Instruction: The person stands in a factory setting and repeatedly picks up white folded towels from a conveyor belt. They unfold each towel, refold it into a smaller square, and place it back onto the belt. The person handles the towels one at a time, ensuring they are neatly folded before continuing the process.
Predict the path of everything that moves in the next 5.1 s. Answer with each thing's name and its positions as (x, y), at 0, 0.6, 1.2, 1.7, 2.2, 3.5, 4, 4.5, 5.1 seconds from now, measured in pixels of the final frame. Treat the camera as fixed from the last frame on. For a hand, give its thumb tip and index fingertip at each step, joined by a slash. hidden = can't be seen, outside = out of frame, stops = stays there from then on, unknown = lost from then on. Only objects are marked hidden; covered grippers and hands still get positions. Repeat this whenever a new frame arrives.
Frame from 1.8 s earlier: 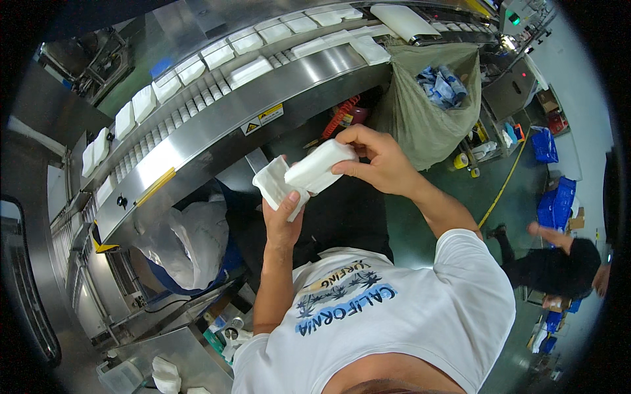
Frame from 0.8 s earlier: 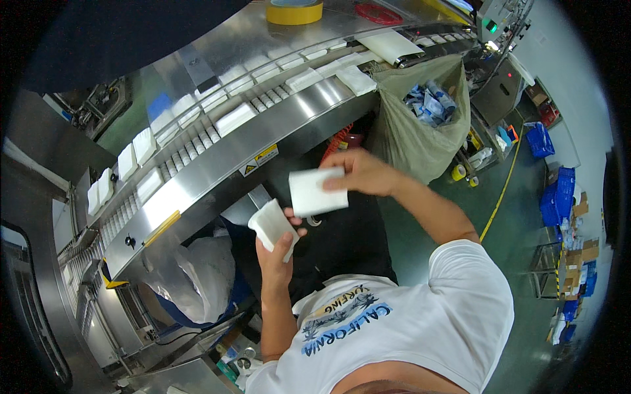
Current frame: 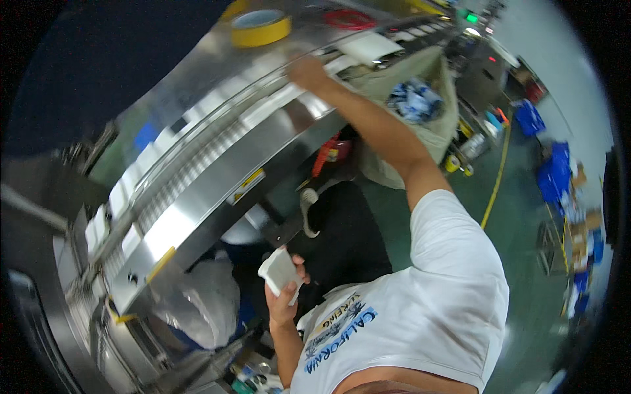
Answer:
white folded towel: (280, 273) (313, 244) (306, 238) (305, 248) (252, 64) hidden hidden hidden hidden
white folded towel stack: outside outside outside outside outside outside outside (194, 358) (281, 252)
left hand: (296, 284)/(285, 249) (315, 268)/(321, 224) (292, 249)/(288, 233) (293, 252)/(287, 238) (296, 267)/(286, 248) (299, 313)/(291, 298) (295, 343)/(282, 329) (233, 373)/(222, 329) (249, 253)/(260, 227)
right hand: (289, 73)/(296, 74) (319, 240)/(309, 225) (314, 226)/(305, 217) (317, 240)/(307, 230) (260, 74)/(264, 65) outside/(165, 391) outside (212, 345)/(188, 336) (318, 271)/(283, 234)

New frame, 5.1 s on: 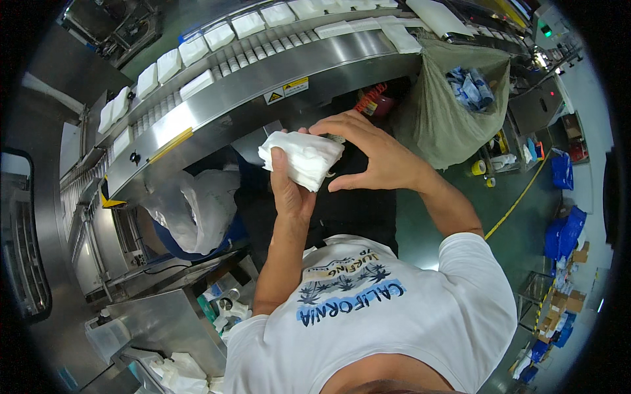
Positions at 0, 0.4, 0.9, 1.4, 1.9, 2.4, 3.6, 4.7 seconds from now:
white folded towel: hidden hidden (342, 145) (338, 158) (320, 90) (302, 5) hidden hidden
white folded towel: hidden hidden hidden hidden hidden hidden (309, 157) (330, 155)
white folded towel stack: (303, 159) (310, 155) (294, 194) (312, 195) (272, 198) (271, 213) (299, 177) (297, 181)
left hand: (269, 150)/(287, 132) (285, 144)/(291, 130) (285, 203)/(300, 151) (317, 200)/(320, 163) (271, 200)/(277, 158) (269, 210)/(276, 174) (256, 144)/(293, 122) (311, 163)/(297, 143)
right hand: (335, 188)/(314, 135) (340, 161)/(331, 136) (360, 123)/(348, 125) (347, 158)/(344, 139) (335, 84)/(332, 81) (307, 4)/outside (330, 188)/(311, 149) (351, 140)/(338, 140)

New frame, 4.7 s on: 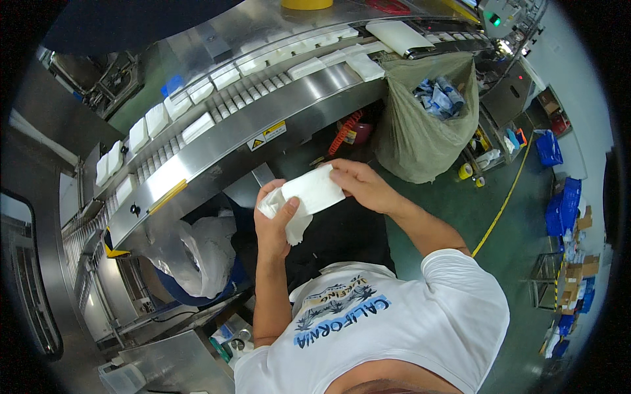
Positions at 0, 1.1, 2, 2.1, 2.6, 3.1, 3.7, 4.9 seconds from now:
white folded towel: (314, 190) (248, 90) hidden hidden hidden hidden hidden hidden
white folded towel stack: (287, 218) (256, 239) (257, 236) (262, 221) (288, 198) (284, 193) (290, 201) hidden
left hand: (297, 200)/(283, 184) (249, 227)/(244, 205) (245, 231)/(239, 204) (251, 216)/(242, 189) (276, 213)/(266, 178) (266, 198)/(275, 183) (279, 204)/(274, 196) (265, 256)/(254, 253)
right hand: (331, 174)/(319, 175) (262, 82)/(260, 82) (273, 177)/(276, 161) (294, 202)/(292, 183) (307, 200)/(304, 183) (295, 210)/(293, 178) (305, 200)/(304, 190) (272, 78)/(274, 78)

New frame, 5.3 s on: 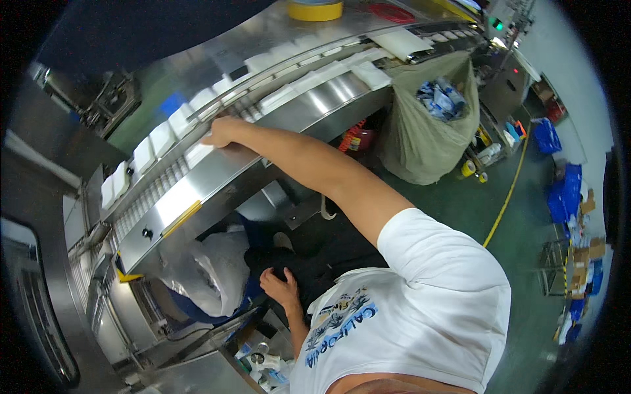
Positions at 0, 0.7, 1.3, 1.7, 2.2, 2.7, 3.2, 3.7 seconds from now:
white folded towel: (200, 151) (204, 126) (201, 129) (177, 149) (187, 145) (185, 162) hidden hidden
right hand: (202, 143)/(217, 136) (204, 109)/(204, 108) (203, 112)/(203, 114) (176, 136)/(179, 134) (187, 132)/(191, 134) (195, 139)/(204, 132) (280, 220)/(278, 213) (251, 284)/(250, 281)

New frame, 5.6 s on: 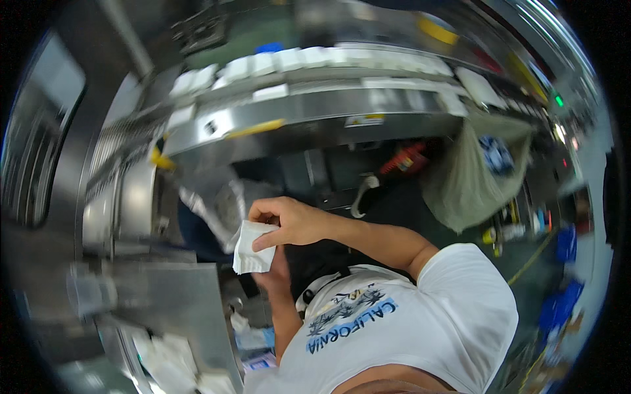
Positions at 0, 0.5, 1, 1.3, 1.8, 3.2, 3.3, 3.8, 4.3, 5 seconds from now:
white folded towel: (255, 247) (370, 183) (398, 166) (397, 167) (417, 122) hidden hidden hidden hidden (443, 97)
white folded towel: hidden hidden hidden hidden hidden (173, 371) (173, 371) (173, 371) (180, 366) (352, 197)
left hand: (250, 252)/(259, 224) (344, 196)/(338, 186) (374, 178)/(370, 168) (377, 170)/(375, 167) (395, 123)/(390, 124) (377, 236)/(367, 229) (369, 238)/(359, 230) (343, 253)/(335, 240) (328, 254)/(327, 241) (350, 204)/(344, 192)
right hand: (259, 248)/(254, 227) (359, 193)/(363, 180) (393, 183)/(390, 169) (396, 185)/(391, 170) (423, 130)/(414, 129) (287, 212)/(276, 205) (249, 257)/(232, 248) (175, 363)/(142, 354) (186, 348)/(172, 352) (368, 202)/(367, 189)

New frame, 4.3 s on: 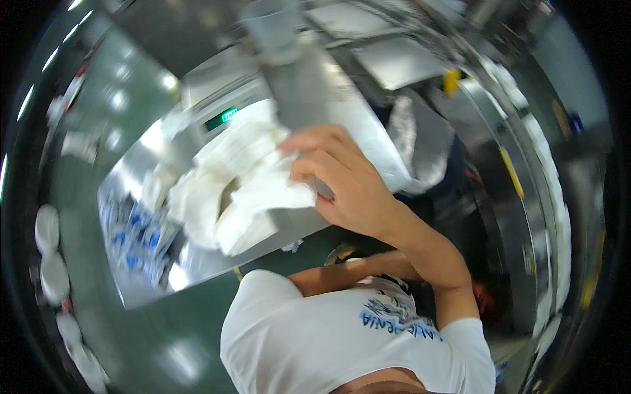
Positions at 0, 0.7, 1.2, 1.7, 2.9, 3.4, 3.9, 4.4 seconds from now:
white folded towel: (276, 190) (491, 273) (508, 300) (504, 297) (549, 277) hidden hidden hidden
white folded towel: hidden hidden hidden hidden hidden hidden (239, 149) (242, 168)
left hand: (431, 272)/(437, 264) (482, 271)/(486, 260) (509, 293)/(505, 287) (503, 284)/(498, 280) (481, 274)/(485, 264) (456, 295)/(460, 283) (426, 278)/(426, 263) (423, 271)/(429, 258)
right hand: (305, 188)/(302, 176) (486, 283)/(492, 277) (499, 307)/(508, 305) (495, 301)/(498, 296) (542, 284)/(537, 281) (528, 281)/(522, 280) (344, 167)/(344, 132) (265, 164)/(264, 144)

